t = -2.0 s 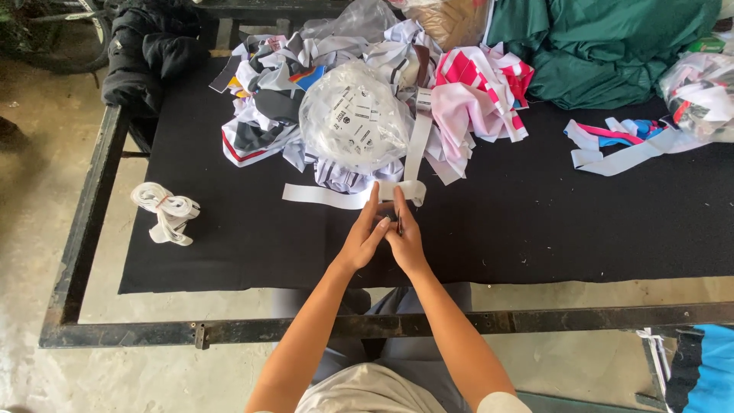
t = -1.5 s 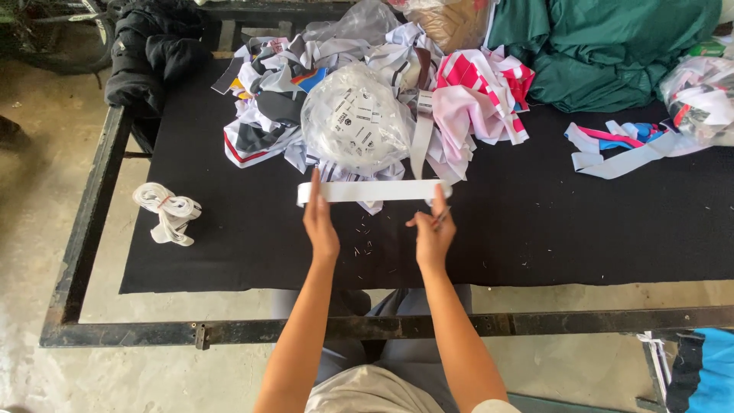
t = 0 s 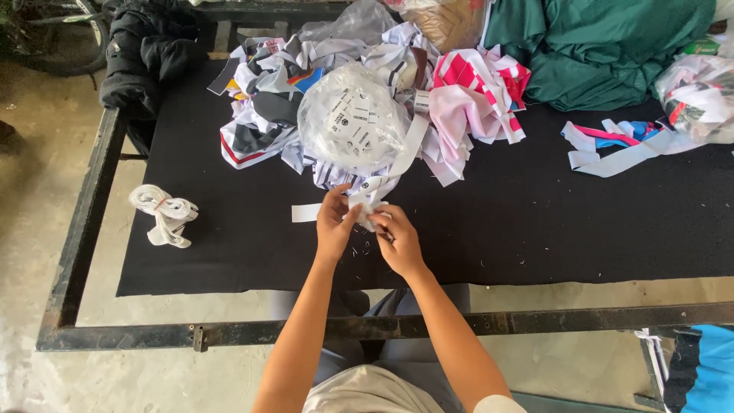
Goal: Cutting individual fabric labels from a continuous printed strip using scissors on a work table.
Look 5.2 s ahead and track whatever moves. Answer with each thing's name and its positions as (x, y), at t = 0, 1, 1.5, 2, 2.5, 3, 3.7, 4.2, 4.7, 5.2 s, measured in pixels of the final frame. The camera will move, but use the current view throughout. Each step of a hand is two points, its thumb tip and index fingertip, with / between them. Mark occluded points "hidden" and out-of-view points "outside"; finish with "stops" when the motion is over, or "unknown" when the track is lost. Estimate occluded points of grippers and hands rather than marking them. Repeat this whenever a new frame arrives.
white printed label strip: (384, 186) (400, 192) (397, 195) (393, 196) (386, 186) (405, 199) (399, 213) (399, 196) (413, 187) (407, 178)
small thread snips: (387, 233) (401, 226) (404, 227) (405, 225) (394, 233) (434, 214) (434, 213) (435, 213) (421, 217) (407, 222)
left hand: (358, 207)/(348, 185) (363, 210)/(371, 201) (375, 215)/(380, 195) (373, 213)/(378, 206) (358, 204)/(352, 190) (367, 210)/(360, 193) (353, 202)/(346, 183) (373, 216)/(368, 199) (356, 202)/(355, 192) (373, 217)/(368, 193)
right hand: (377, 225)/(368, 217) (385, 220)/(386, 193) (385, 218)/(379, 213) (384, 221)/(377, 226) (375, 228)/(373, 202) (417, 210)/(424, 185) (372, 229)/(370, 199) (413, 209)/(416, 186) (417, 207)/(423, 186) (391, 216)/(389, 193)

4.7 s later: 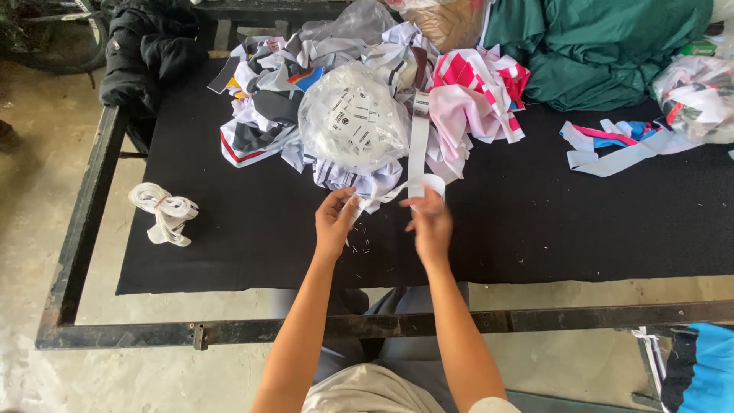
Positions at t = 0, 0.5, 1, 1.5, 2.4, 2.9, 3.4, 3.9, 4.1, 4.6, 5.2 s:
small thread snips: (421, 216) (407, 221) (416, 221) (420, 214) (398, 209) (389, 209) (399, 203) (394, 202) (391, 203) (390, 209) (386, 222)
left hand: (356, 201)/(355, 191) (373, 215)/(367, 192) (376, 220)/(375, 196) (385, 224)/(384, 204) (365, 214)/(365, 193) (358, 210)/(353, 190) (361, 204)/(356, 187) (366, 211)/(360, 191) (364, 213)/(358, 193) (361, 213)/(355, 193) (369, 223)/(372, 199)
right hand: (417, 206)/(423, 185) (391, 215)/(389, 191) (402, 212)/(395, 192) (404, 210)/(394, 193) (393, 226)/(392, 213) (389, 214)/(385, 208) (410, 203)/(397, 207) (400, 205)/(392, 210) (392, 209)/(387, 206) (391, 211)/(387, 206) (390, 214)/(394, 237)

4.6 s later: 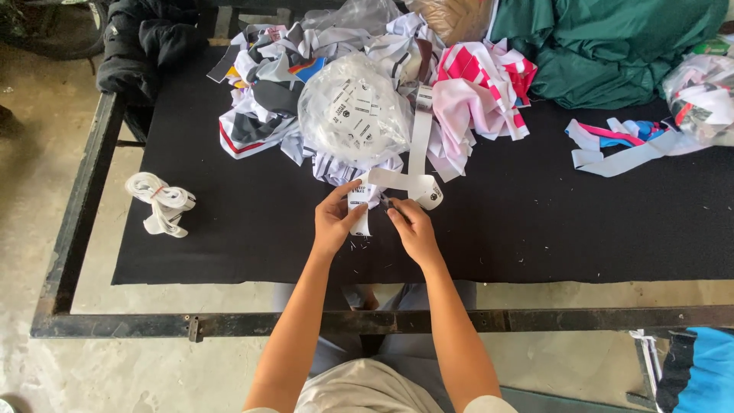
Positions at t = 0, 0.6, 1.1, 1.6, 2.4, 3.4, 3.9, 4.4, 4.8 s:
small thread snips: (390, 205) (386, 218) stops
left hand: (360, 209)/(355, 188) (369, 219)/(371, 195) (374, 225)/(381, 200) stops
right hand: (390, 208)/(386, 203) (390, 211)/(393, 234) (391, 216)/(394, 231) (391, 215)/(391, 229) (391, 215)/(389, 225) stops

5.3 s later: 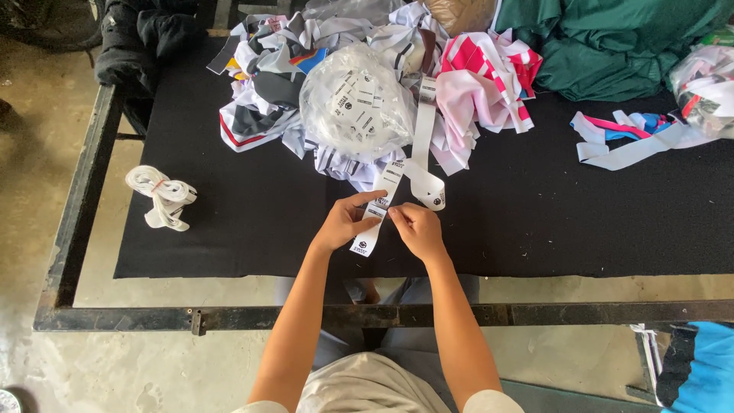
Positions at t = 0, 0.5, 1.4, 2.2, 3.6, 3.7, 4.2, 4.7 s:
small thread snips: (387, 211) (386, 211) (408, 202) (426, 196) (415, 204) (413, 205) stops
left hand: (373, 222)/(380, 197) (376, 223)/(384, 197) (370, 211)/(366, 180) (385, 216)/(382, 202) (365, 195)/(364, 190) (364, 197)/(365, 190) (359, 194)/(360, 190) (357, 192)/(355, 189)
right hand: (391, 209)/(389, 216) (391, 209)/(389, 218) (400, 201)/(393, 200) (399, 203)/(405, 200) (402, 205)/(404, 207) (402, 208)/(404, 209) (398, 214)/(396, 217) (398, 211)/(398, 210)

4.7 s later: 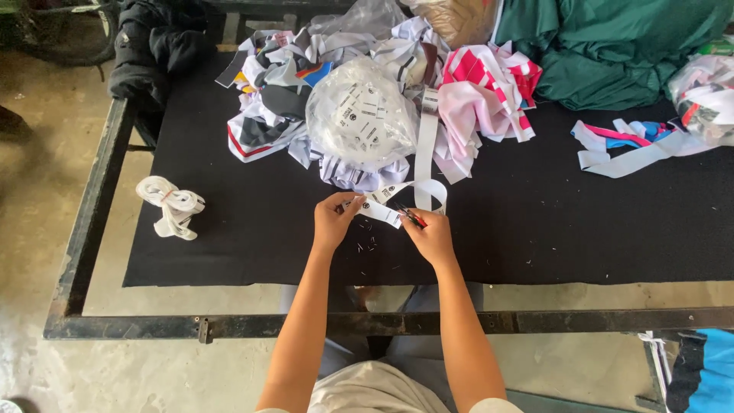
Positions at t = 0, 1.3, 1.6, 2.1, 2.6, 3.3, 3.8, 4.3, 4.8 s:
white printed label strip: (419, 184) (421, 182) (426, 185) (418, 183) (420, 201) (410, 181) (413, 184) (409, 189) (406, 193)
small thread snips: (413, 217) (398, 121) (392, 108) (392, 191) (417, 214) (435, 210) (419, 216) (410, 220) (405, 221)
single white fabric label: (384, 213) (350, 117) stops
left hand: (362, 201)/(361, 198) (361, 194)/(361, 195) (361, 194)/(360, 196) (361, 199)/(359, 187) (372, 212)/(367, 190) (349, 195)/(350, 192) (375, 210)/(374, 204) (378, 212)/(381, 198) (375, 211)/(372, 196)
right hand: (402, 219)/(402, 218) (371, 124)/(374, 125) (364, 112)/(365, 112) (367, 200)/(370, 201) (395, 220)/(396, 190) (413, 213)/(424, 185) (395, 222)/(393, 202) (389, 237)/(378, 220) (387, 238)/(375, 223)

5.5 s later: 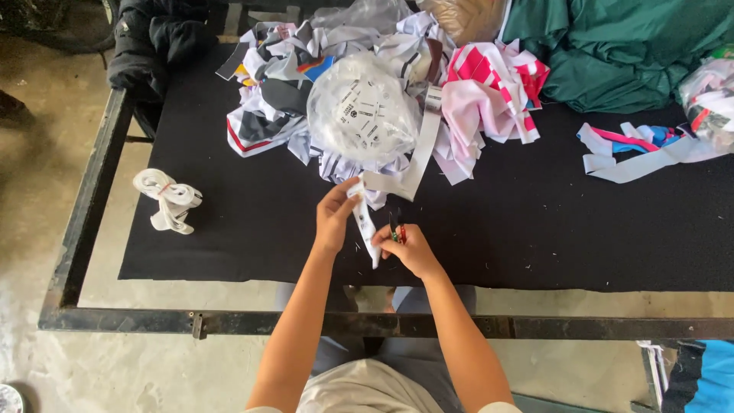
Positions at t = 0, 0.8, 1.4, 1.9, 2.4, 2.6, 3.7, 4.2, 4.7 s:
white printed label strip: (390, 185) (381, 185) (378, 195) (381, 199) (373, 181) (368, 186) (391, 197) (390, 191) (395, 187)
small thread snips: (396, 228) (421, 221) (420, 212) (425, 211) (399, 233) (396, 235) (424, 215) (438, 214) (419, 218)
left hand: (358, 195)/(355, 177) (360, 196)/(359, 185) (380, 238)/(403, 208) (372, 216)/(378, 206) (351, 197)/(344, 190) (338, 187)/(338, 188) (386, 216)/(388, 221) (300, 190)/(306, 181) (382, 215)/(374, 187)
right hand: (380, 243)/(373, 242) (397, 230)/(389, 223) (393, 228)/(390, 223) (395, 226)/(391, 220) (380, 254)/(359, 228) (376, 251)/(360, 225) (397, 220)/(404, 187) (414, 210)/(425, 181) (394, 226)/(390, 201)

